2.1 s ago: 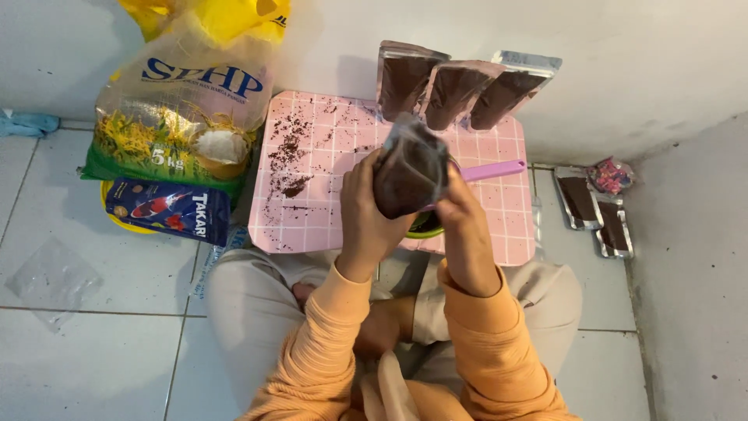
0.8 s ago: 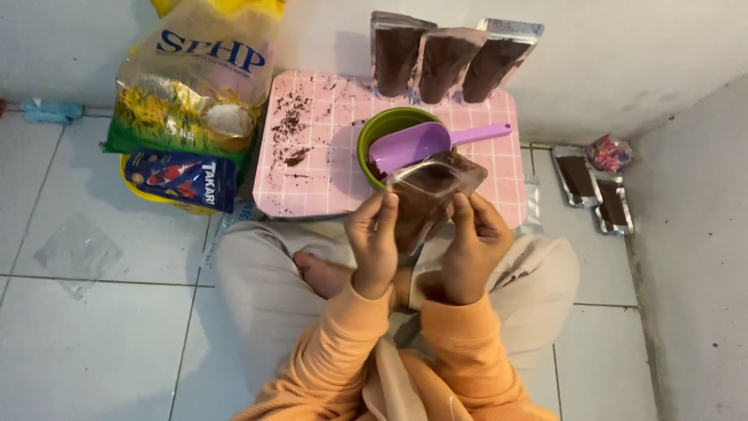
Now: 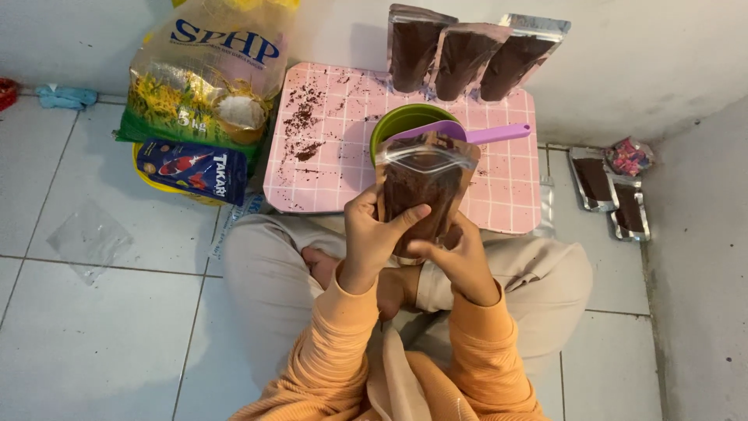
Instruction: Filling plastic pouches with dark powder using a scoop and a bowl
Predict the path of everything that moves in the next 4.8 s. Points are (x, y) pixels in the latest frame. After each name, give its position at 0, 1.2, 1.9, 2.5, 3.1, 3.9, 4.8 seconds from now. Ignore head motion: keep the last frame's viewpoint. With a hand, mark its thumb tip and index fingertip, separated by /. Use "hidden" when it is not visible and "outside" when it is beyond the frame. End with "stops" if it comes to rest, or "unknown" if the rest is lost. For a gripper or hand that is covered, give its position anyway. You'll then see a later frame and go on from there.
clear foil pouch of dark powder: (423, 189) (440, 182) (442, 197) (405, 232) (332, 146) (345, 114) (345, 114)
purple plastic scoop: (438, 132) (438, 132) (438, 132) (438, 132) (438, 132) (433, 140) (456, 108)
green plastic bowl: (416, 140) (416, 140) (416, 140) (416, 140) (416, 140) (416, 140) (422, 97)
left hand: (432, 205)/(413, 177) (403, 193)/(421, 194) (407, 197)/(421, 198) (396, 212)/(394, 225) (372, 157)/(353, 127) (369, 183)/(337, 163) (395, 154)/(384, 124)
right hand: (398, 244)/(424, 229) (444, 220)/(458, 176) (473, 216)/(457, 229) (397, 274)/(387, 187) (346, 148)/(355, 73) (472, 139)/(485, 132) (515, 123)/(505, 141)

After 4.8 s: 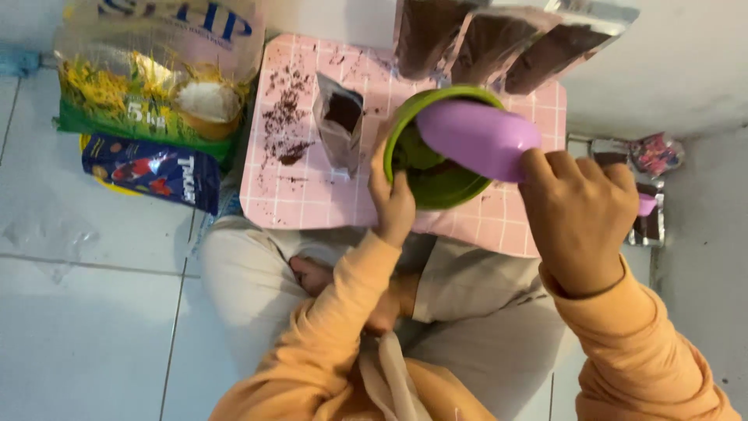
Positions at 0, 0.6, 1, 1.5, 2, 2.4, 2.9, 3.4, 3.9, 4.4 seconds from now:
purple plastic scoop: (484, 140) (464, 173) (482, 149) (488, 168) (485, 146) (476, 153) (496, 147) (500, 159) (503, 161) (489, 163)
green plastic bowl: (445, 147) (455, 143) (464, 155) (467, 150) (464, 143) (471, 149) (479, 152) (468, 154) (483, 160) (486, 146)
left hand: (399, 171)/(388, 136) (413, 174)/(403, 110) (420, 140)/(428, 110) (405, 128)/(427, 100) (402, 125)/(420, 100) (411, 126)/(437, 98) (437, 130)/(462, 103) (450, 131)/(460, 106) (484, 127)/(496, 105) (485, 105)/(496, 85)
right hand: (556, 160)/(542, 185) (521, 192)/(504, 190) (549, 158)/(534, 169) (542, 165)/(532, 168) (540, 182)/(548, 160) (530, 173)/(532, 150) (546, 149)/(555, 131) (595, 142)/(574, 170) (557, 159)/(557, 155) (540, 187)/(542, 166)

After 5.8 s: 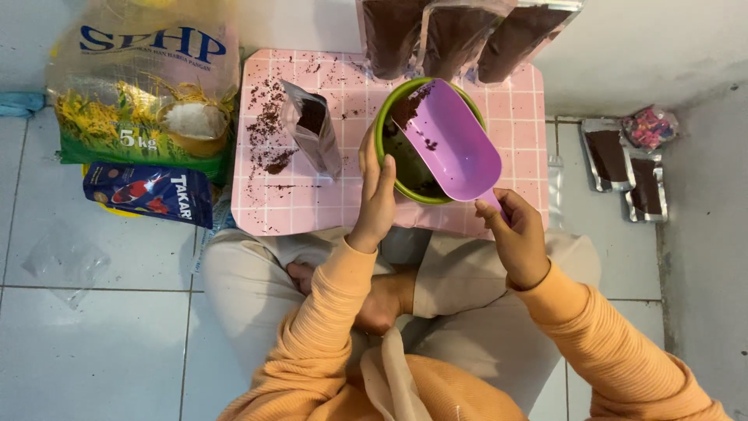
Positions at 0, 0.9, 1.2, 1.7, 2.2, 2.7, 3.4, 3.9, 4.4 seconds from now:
clear foil pouch of dark powder: (311, 129) (311, 129) (315, 121) (381, 146) (386, 153) (390, 154) stops
purple plastic scoop: (451, 143) (491, 162) (488, 164) (526, 154) stops
green plastic bowl: (429, 140) (420, 156) stops
left hand: (387, 159)/(374, 124) (346, 170)/(275, 136) (340, 145)/(303, 119) (363, 173)/(349, 122) (358, 179)/(358, 128) (354, 183)/(363, 132) stops
right hand: (479, 202)/(479, 197) (526, 223)/(523, 228) (532, 218)/(527, 237) (576, 202)/(582, 221) (573, 192)/(586, 206) (575, 194)/(587, 211) (569, 194)/(581, 206) stops

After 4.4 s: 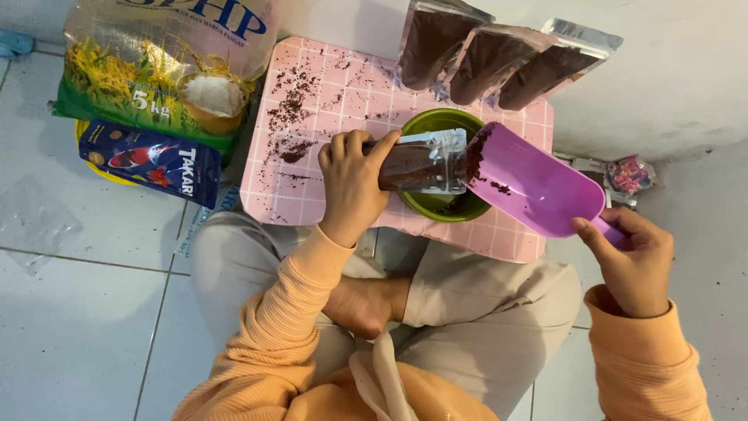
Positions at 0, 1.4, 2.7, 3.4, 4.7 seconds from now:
clear foil pouch of dark powder: (422, 163) (421, 163) (418, 162) (417, 166) (351, 119)
purple plastic scoop: (538, 181) (540, 180) (532, 174) (487, 181) (512, 155)
left hand: (377, 182)/(397, 135) (375, 183)/(393, 138) (376, 185)/(391, 134) (387, 195)/(386, 147) (369, 146)/(321, 118)
right hand: (576, 221)/(589, 231) (580, 216)/(653, 206) (567, 212)/(657, 189) (510, 189)/(557, 183) (548, 204)/(572, 210)

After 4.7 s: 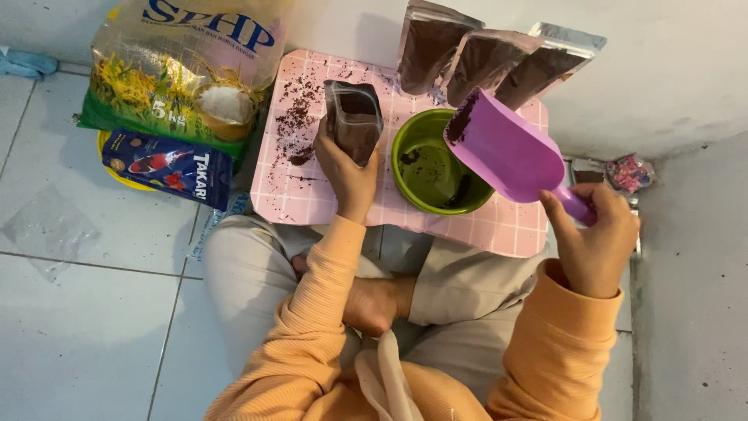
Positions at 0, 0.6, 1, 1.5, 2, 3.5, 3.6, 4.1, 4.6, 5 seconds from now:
purple plastic scoop: (507, 149) (508, 163) (506, 158) (488, 144) (491, 148) (498, 163) (498, 164) (493, 166) (474, 171) (471, 175)
green plastic bowl: (443, 161) (443, 161) (443, 161) (462, 158) (461, 155) (487, 160) (488, 157) (488, 153) (480, 156) (479, 167)
left hand: (372, 146)/(326, 119) (379, 159)/(317, 129) (394, 207)/(371, 184) (421, 188)/(410, 138) (424, 185)/(439, 133) (449, 153)/(491, 107) (449, 151)/(487, 104) (455, 142)/(484, 98) (447, 155)/(457, 108) (443, 191)/(464, 123)
right hand: (543, 193)/(567, 199) (540, 214)/(558, 223) (541, 189)/(565, 194) (538, 141)/(526, 149) (529, 157)/(523, 157) (541, 155)/(540, 150) (550, 151)/(540, 149) (531, 178)/(536, 162) (503, 198)/(509, 191) (496, 212)/(488, 217)

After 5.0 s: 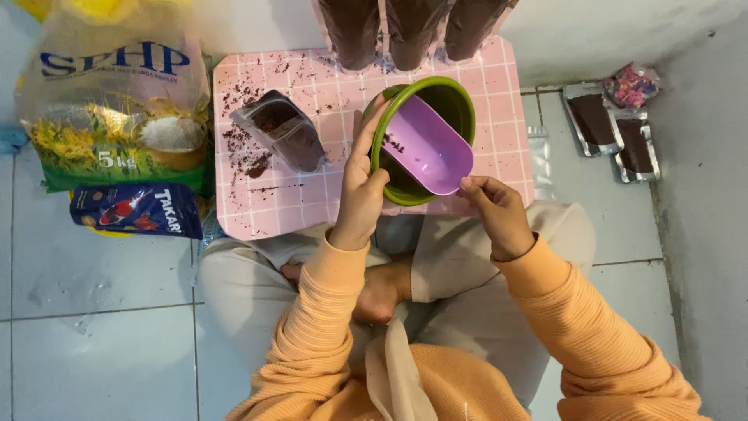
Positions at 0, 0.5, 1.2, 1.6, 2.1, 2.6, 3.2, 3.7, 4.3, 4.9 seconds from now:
clear foil pouch of dark powder: (282, 131) (282, 131) (282, 131) (285, 122) (309, 128) (360, 147) (360, 147) (364, 150) (361, 147) (357, 143)
purple plastic scoop: (429, 145) (428, 134) (449, 126) (477, 123) (486, 113) (493, 110) (499, 105) (498, 102) (476, 102) (459, 104)
green plastic bowl: (423, 140) (398, 135) (384, 139) stops
left hand: (391, 176)/(390, 99) (377, 168)/(340, 125) (323, 151)/(248, 144) (317, 141)/(257, 122) (321, 162)/(271, 123) (359, 188)/(326, 125) (356, 191)/(324, 127) (354, 193)/(326, 127) (355, 192)/(324, 127) (354, 184)/(321, 125)
right hand: (463, 179)/(459, 185) (475, 172)/(475, 175) (501, 165)/(501, 169) (530, 168)/(530, 173) (540, 150)/(545, 154) (552, 121)/(564, 111) (562, 112)/(582, 82) (559, 101)/(582, 76) (539, 105)/(598, 48) (518, 109)/(591, 66)

